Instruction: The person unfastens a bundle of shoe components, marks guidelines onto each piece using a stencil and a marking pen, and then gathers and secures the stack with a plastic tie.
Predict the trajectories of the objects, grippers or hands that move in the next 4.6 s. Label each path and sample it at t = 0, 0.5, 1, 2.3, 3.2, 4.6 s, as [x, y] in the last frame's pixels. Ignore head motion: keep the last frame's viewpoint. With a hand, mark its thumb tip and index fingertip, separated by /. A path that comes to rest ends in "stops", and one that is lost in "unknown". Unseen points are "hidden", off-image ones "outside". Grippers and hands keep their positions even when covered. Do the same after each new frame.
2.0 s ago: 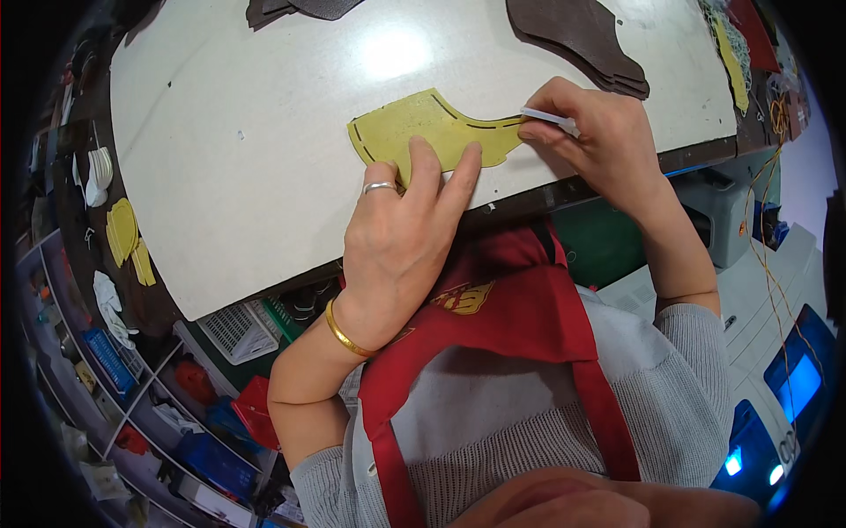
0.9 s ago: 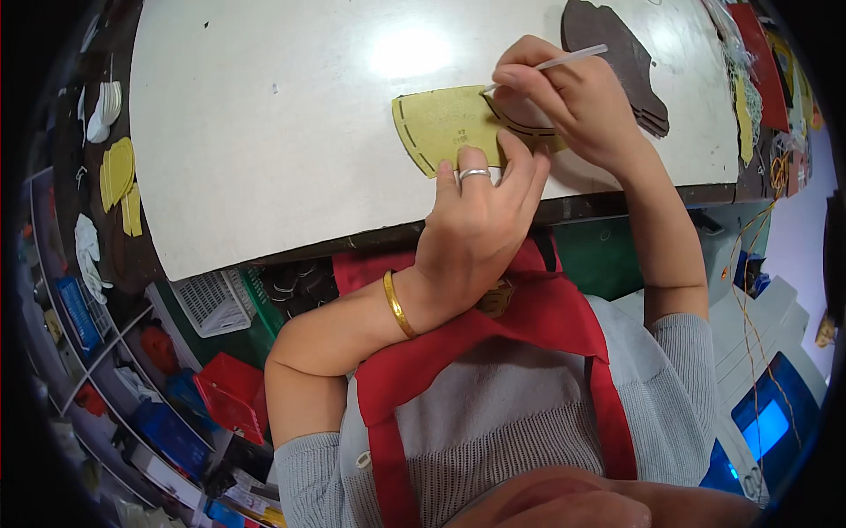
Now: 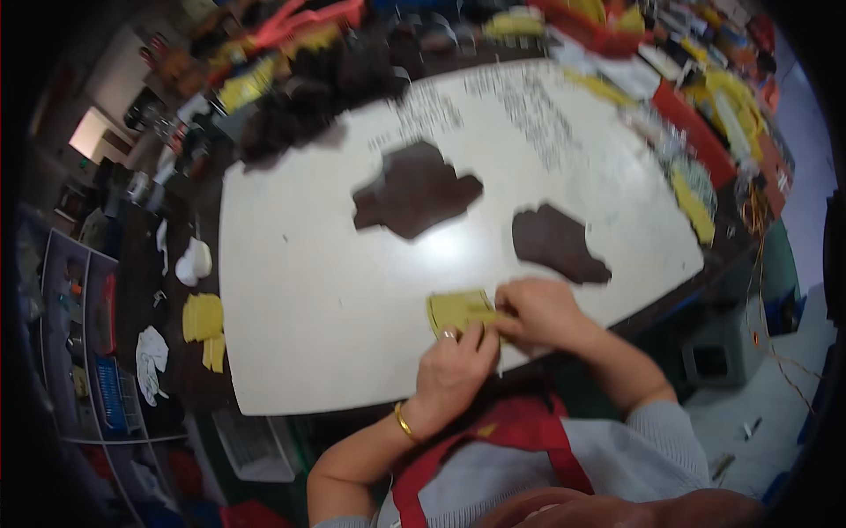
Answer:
yellow shoe-pattern stencil: [463, 312] [574, 220] [498, 264] [458, 318] [456, 317] [461, 309]
thin white marking pen: [595, 270] [612, 231] [574, 242] [514, 295] [451, 263] [496, 304]
brown leather shoe piece: [420, 201] [427, 205] [450, 319] hidden hidden hidden
left hand: [480, 351]/[492, 328] [422, 241]/[424, 235] [443, 352]/[449, 334] [444, 353]/[464, 326] [480, 360]/[492, 335] [474, 343]/[484, 325]
right hand: [495, 321]/[507, 307] [599, 237]/[603, 236] [538, 265]/[534, 257] [520, 318]/[532, 307] [435, 267]/[448, 266] [508, 311]/[514, 302]

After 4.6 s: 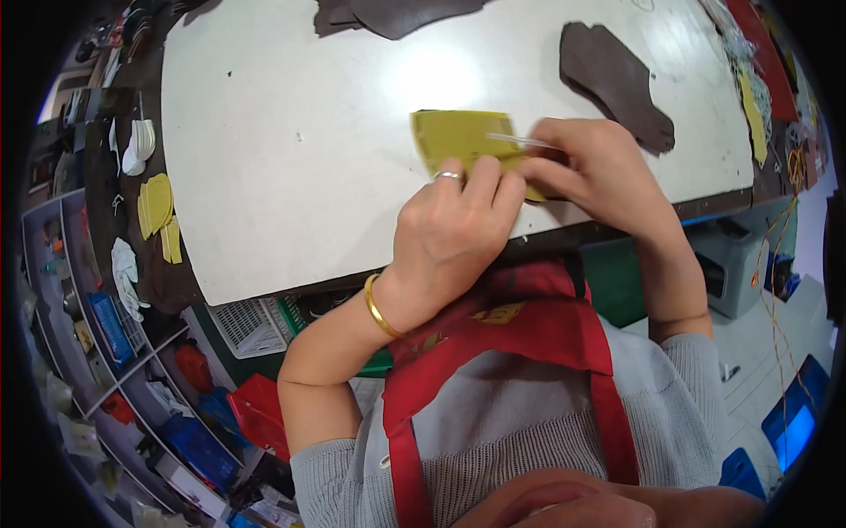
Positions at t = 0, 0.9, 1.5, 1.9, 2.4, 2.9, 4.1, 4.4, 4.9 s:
yellow shoe-pattern stencil: [469, 143] [448, 156] [452, 152] [445, 153] [450, 151] [446, 154] [507, 108] [456, 160] [456, 151]
thin white marking pen: [521, 141] [510, 132] [542, 116] [476, 142] [474, 67] [534, 119] [625, 128] [550, 150] [569, 113]
brown leather shoe piece: hidden [457, 190] hidden hidden hidden hidden [596, 62] stops
left hand: [486, 192]/[503, 168] [430, 214]/[440, 194] [437, 209]/[461, 171] [502, 218]/[500, 171] [501, 211]/[512, 171] [502, 204]/[507, 177] [447, 198]/[447, 180] [440, 213]/[444, 193] [441, 209]/[462, 171]
right hand: [538, 154]/[545, 143] [499, 146]/[502, 134] [537, 140]/[544, 116] [458, 123]/[461, 117] [432, 93]/[439, 85] [488, 124]/[501, 117] [607, 106]/[597, 96] [526, 151]/[521, 140] [548, 134]/[552, 127]

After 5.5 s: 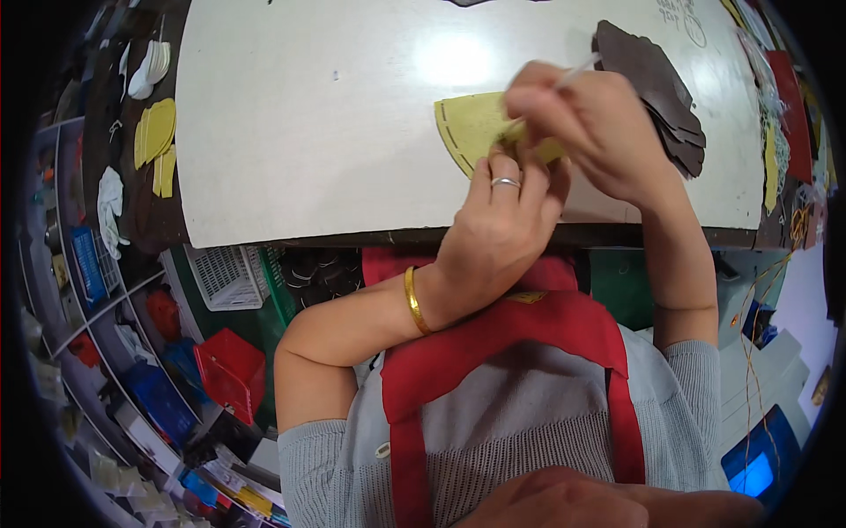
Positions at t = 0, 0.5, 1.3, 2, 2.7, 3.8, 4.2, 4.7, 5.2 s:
yellow shoe-pattern stencil: [485, 129] [499, 128] [499, 125] [636, 68] [496, 131] [478, 136] [483, 128] [490, 131] [487, 114]
thin white marking pen: [562, 82] [586, 60] [627, 69] [729, 151] [582, 122] [473, 81] [603, 91] [643, 126] [653, 132]
left hand: [530, 197]/[547, 157] [537, 192]/[559, 155] [520, 174]/[552, 149] [475, 165]/[494, 141] [477, 187]/[494, 156] [535, 198]/[546, 159] [526, 177]/[528, 158] [516, 182]/[555, 153] [517, 172]/[539, 144]
right hand: [518, 93]/[517, 102] [528, 63]/[527, 63] [599, 100]/[598, 101] [683, 119]/[674, 110] [569, 127]/[566, 114] [447, 84]/[442, 66] [577, 77]/[560, 101] [603, 125]/[610, 119] [554, 130]/[568, 118]

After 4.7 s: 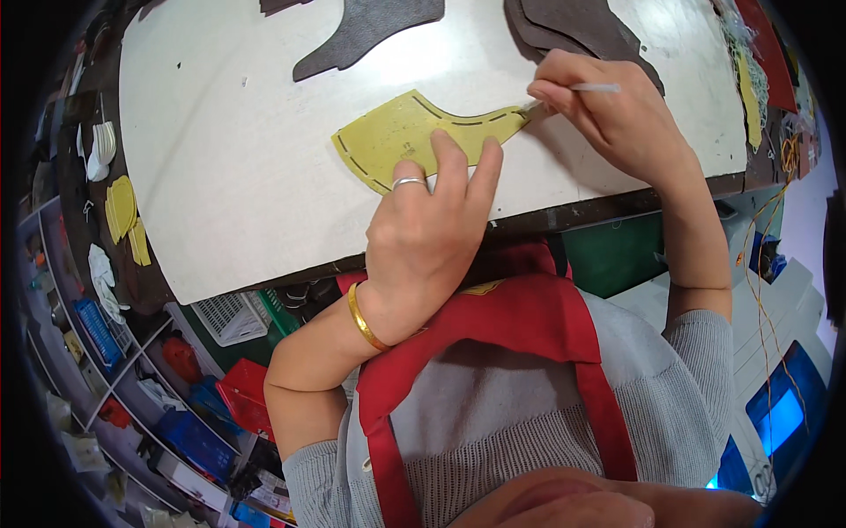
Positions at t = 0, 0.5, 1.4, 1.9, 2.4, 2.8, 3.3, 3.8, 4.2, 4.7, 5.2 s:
yellow shoe-pattern stencil: [407, 137] [398, 121] [486, 139] [447, 70] [437, 145] [429, 152] [433, 154] [436, 149] [425, 156] [440, 149] [436, 151]
thin white marking pen: [576, 90] [590, 93] [614, 100] [565, 4] [528, 78] [508, 108] [511, 93] [516, 98] [388, 106] [458, 63] [562, 126]
brown leather shoe piece: [373, 26] [373, 26] [373, 26] [417, 116] [453, 180] [450, 185] hidden hidden hidden hidden hidden
left hand: [448, 183]/[483, 142] [446, 173]/[461, 138] [477, 183]/[490, 129] [460, 213]/[439, 158] [407, 212]/[406, 178] [392, 206]/[399, 177] [385, 199]/[413, 174] [425, 216]/[441, 178] [460, 219]/[466, 183] [454, 221]/[466, 181] [452, 218]/[461, 178]
right hand: [525, 101]/[538, 89] [475, 118]/[492, 99] [554, 112]/[540, 107] [495, 32]/[484, 28] [475, 105]/[474, 96] [467, 117]/[466, 96] [494, 138]/[490, 91] [515, 112]/[509, 86] [344, 136]/[373, 134] [424, 83]/[437, 69] [509, 126]/[527, 125]

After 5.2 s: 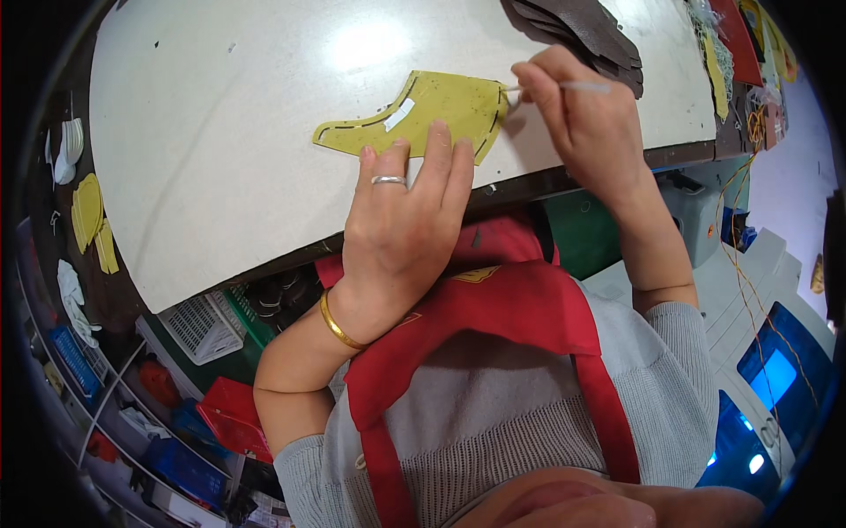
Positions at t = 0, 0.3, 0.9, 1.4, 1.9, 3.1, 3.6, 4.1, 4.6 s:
yellow shoe-pattern stencil: [430, 117] [439, 105] [544, 29] outside [560, 1] [443, 130] [439, 130] [421, 143] [448, 124]
thin white marking pen: [558, 87] [586, 61] hidden hidden [653, 18] [485, 58] [510, 73] [413, 96] [439, 47]
brown leather shoe piece: hidden hidden outside outside [323, 52] hidden hidden hidden hidden
stack of brown leather pieces: outside outside outside outside [344, 4] [321, 33] stops
left hand: [448, 185]/[455, 144] [439, 167]/[451, 137] [523, 118]/[555, 65] outside [344, 79]/[364, 45] [430, 197]/[427, 166] [435, 192]/[463, 150] [460, 192]/[451, 156] [459, 189]/[467, 150]
right hand: [507, 87]/[523, 88] [521, 62]/[511, 55] [569, 28]/[581, 26] outside outside [460, 80]/[455, 61] [499, 85]/[495, 53] [364, 127]/[379, 126] [409, 68]/[426, 48]

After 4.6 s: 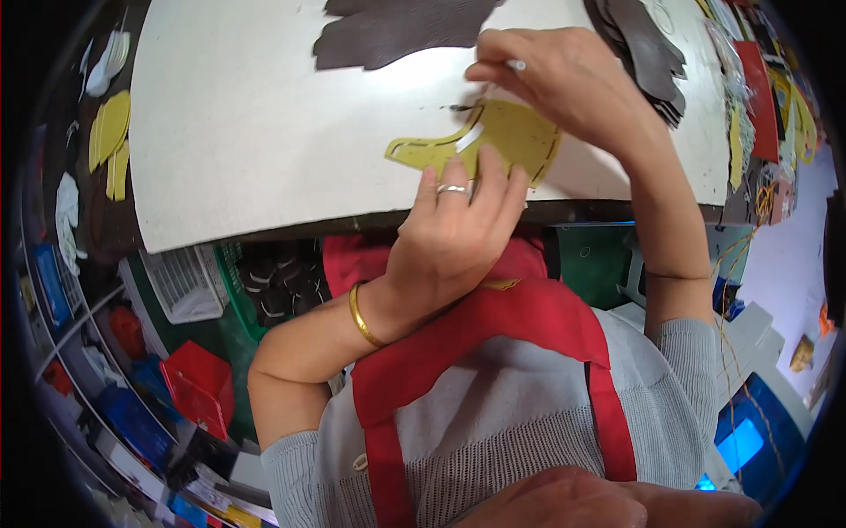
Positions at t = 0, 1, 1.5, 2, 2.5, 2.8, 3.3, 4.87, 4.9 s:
yellow shoe-pattern stencil: [494, 141] [488, 143] [514, 130] [515, 119] [479, 143] stops
thin white marking pen: [506, 70] [565, 209] [564, 121] [603, 95] [532, 122] [566, 98] [579, 93] [593, 161] [573, 182]
brown leather shoe piece: [390, 37] [390, 37] [390, 37] [465, 143] [487, 178] [494, 175] hidden hidden hidden
left hand: [491, 202]/[506, 168] [484, 199]/[505, 169] [477, 157]/[500, 130] [474, 212]/[483, 169] [464, 217]/[457, 167] [441, 185]/[452, 162] [471, 196]/[483, 165] [465, 192]/[498, 163] [467, 194]/[497, 163]
right hand: [476, 81]/[494, 68] [536, 170]/[554, 172] [570, 107]/[567, 95] [571, 90]/[562, 83] [516, 114]/[517, 99] [543, 119]/[544, 102] [534, 82]/[522, 81] [541, 143]/[557, 148] [531, 158]/[549, 164]

